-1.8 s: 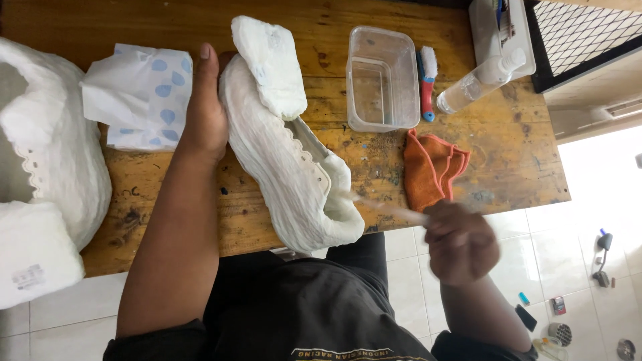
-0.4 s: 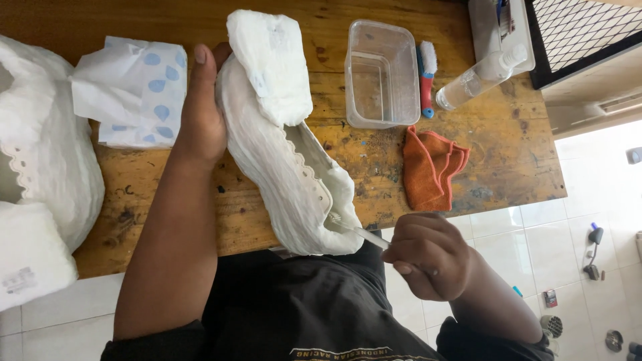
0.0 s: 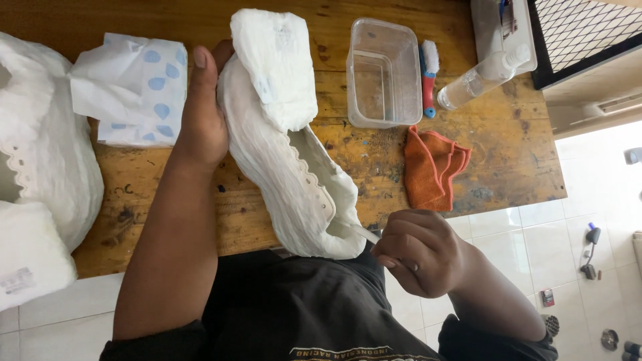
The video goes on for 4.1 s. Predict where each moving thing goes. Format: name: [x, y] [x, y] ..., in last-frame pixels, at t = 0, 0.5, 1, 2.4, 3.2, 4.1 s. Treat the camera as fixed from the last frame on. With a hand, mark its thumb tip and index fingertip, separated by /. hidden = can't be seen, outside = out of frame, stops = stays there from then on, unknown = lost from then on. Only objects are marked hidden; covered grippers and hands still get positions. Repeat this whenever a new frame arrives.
clear toothbrush: [365, 234] [364, 233] [361, 225] [364, 215] [376, 224] [365, 233]
left hand: [201, 50]/[265, 46] [202, 46]/[263, 50] [205, 43]/[270, 38] [219, 38]/[268, 44] [213, 41]/[266, 31] [209, 42]/[268, 42]
right hand: [382, 260]/[382, 254] [368, 255]/[378, 250] [363, 247]/[369, 241] [360, 249]/[358, 240] [393, 275]/[377, 252] [361, 260]/[361, 251]

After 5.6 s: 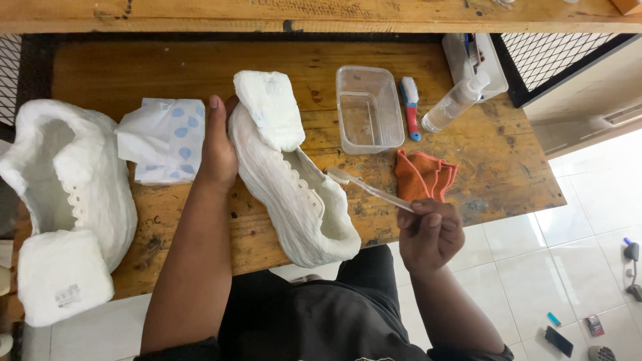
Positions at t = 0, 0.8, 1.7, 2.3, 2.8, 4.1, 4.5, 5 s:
clear toothbrush: [381, 195] [367, 212] [383, 209] [353, 228] [350, 235] [426, 166] [400, 134] [406, 191]
right hand: [438, 215]/[414, 209] [423, 240]/[402, 227] [433, 245]/[417, 229] [378, 271]/[370, 257] [372, 274]/[364, 255] [477, 196]/[452, 192] [409, 133]/[400, 134] [480, 221]/[457, 217]

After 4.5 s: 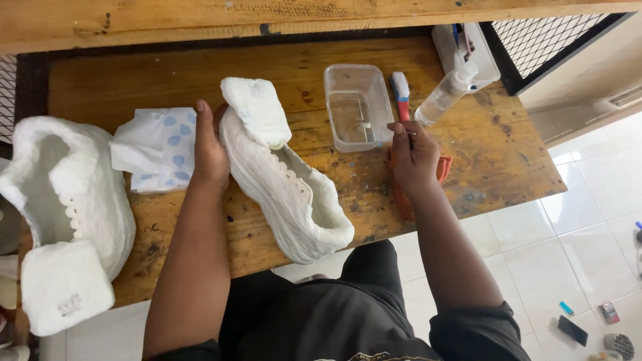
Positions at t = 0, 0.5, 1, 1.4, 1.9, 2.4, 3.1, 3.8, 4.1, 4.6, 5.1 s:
clear toothbrush: [389, 128] [396, 185] [338, 218] [333, 219] [334, 214] [365, 174] [399, 129] [377, 134] stops
left hand: [201, 96]/[245, 91] [202, 96]/[247, 94] [201, 95]/[247, 92] [201, 96]/[245, 91] [206, 97]/[245, 92] [205, 99]/[248, 96] [199, 98]/[236, 104] [205, 98]/[248, 102] [221, 98]/[250, 102] [238, 100]/[240, 96] [228, 118]/[243, 102]
right hand: [399, 126]/[389, 128] [471, 210]/[448, 207] [343, 237]/[337, 230] [343, 243]/[333, 232] [339, 234]/[334, 224] [341, 226]/[336, 217] [432, 142]/[415, 136] [379, 141]/[375, 136] [371, 162]/[389, 133] [345, 241]/[349, 234] [317, 268]/[326, 203]

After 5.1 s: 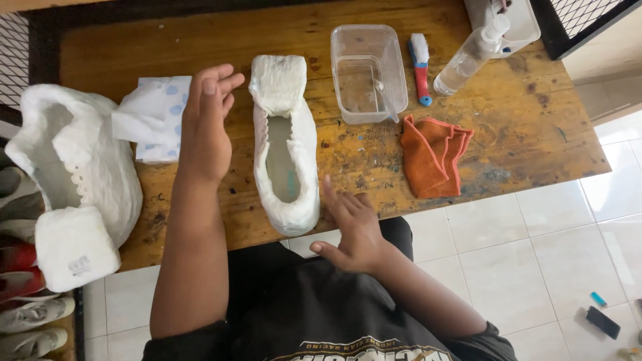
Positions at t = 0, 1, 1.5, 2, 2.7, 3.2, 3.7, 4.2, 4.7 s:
white tissue sheet: [137, 116] [137, 116] [137, 116] [137, 116] [137, 116] [119, 107] [122, 107] [138, 97] [117, 75]
left hand: [207, 83]/[234, 68] [231, 234]/[228, 203] [210, 218]/[214, 195] [264, 168]/[245, 159] [219, 148]/[208, 145] [152, 139]/[136, 127] [152, 136]/[131, 127] [134, 137]/[142, 124] [121, 110]/[132, 109]
right hand: [312, 245]/[326, 178] [315, 269]/[292, 192] [314, 269]/[294, 192] [311, 264]/[317, 227] [280, 279]/[281, 233] [305, 269]/[306, 228] [339, 240]/[343, 204] [343, 232]/[346, 202] [343, 233]/[345, 204]

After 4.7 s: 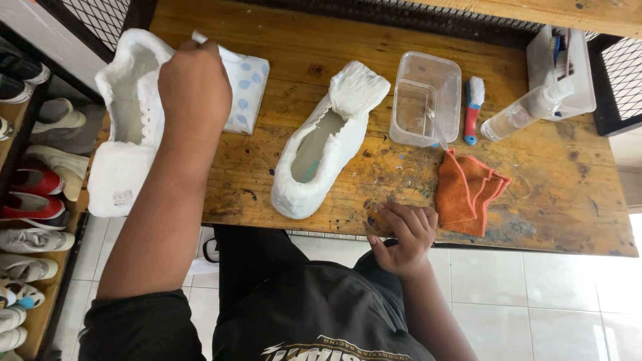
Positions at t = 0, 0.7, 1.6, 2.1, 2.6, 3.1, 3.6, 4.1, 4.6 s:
white tissue sheet: [203, 40] [219, 20] [419, 260] [425, 279] [442, 301] [428, 264] [405, 253] stops
left hand: [201, 70]/[211, 72] [223, 30]/[227, 25] [390, 255]/[407, 223] [400, 266]/[409, 230] [393, 274]/[403, 272] [387, 269]/[395, 247] [371, 237]/[375, 226] [368, 233]/[367, 212] [367, 240]/[362, 203]
right hand: [370, 235]/[378, 210] [372, 237]/[380, 212] [440, 316]/[454, 283] [469, 301]/[462, 300] [490, 301]/[476, 305] [483, 289]/[472, 294] [446, 283]/[456, 274] [442, 286]/[476, 261] [442, 288]/[471, 268]

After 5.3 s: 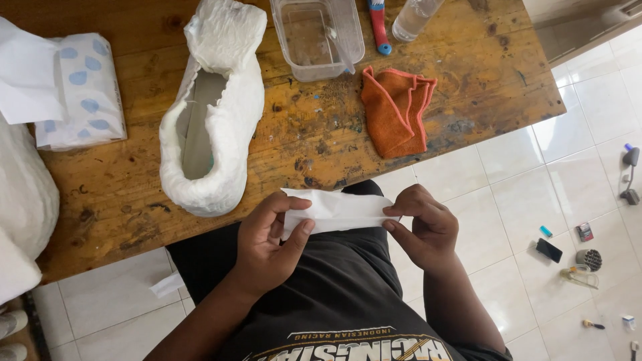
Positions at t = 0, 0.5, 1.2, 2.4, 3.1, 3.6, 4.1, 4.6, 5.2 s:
white tissue sheet: [339, 212] [339, 221] [346, 243] [341, 227] [337, 238] [333, 237] [329, 232] stops
left hand: [310, 223]/[308, 204] [312, 231]/[307, 218] [339, 234]/[344, 232] [330, 222]/[327, 216] [311, 212]/[319, 206] [300, 213]/[316, 202] [317, 222]/[315, 209] [319, 235]/[323, 220] [316, 237]/[319, 236]
right hand: [382, 220]/[384, 212] [387, 226]/[390, 221] [362, 243]/[362, 206] [353, 223]/[356, 221] [358, 221]/[352, 222] [363, 223]/[350, 229] [377, 246]/[354, 240] [341, 234]/[340, 222] [329, 236]/[326, 226]

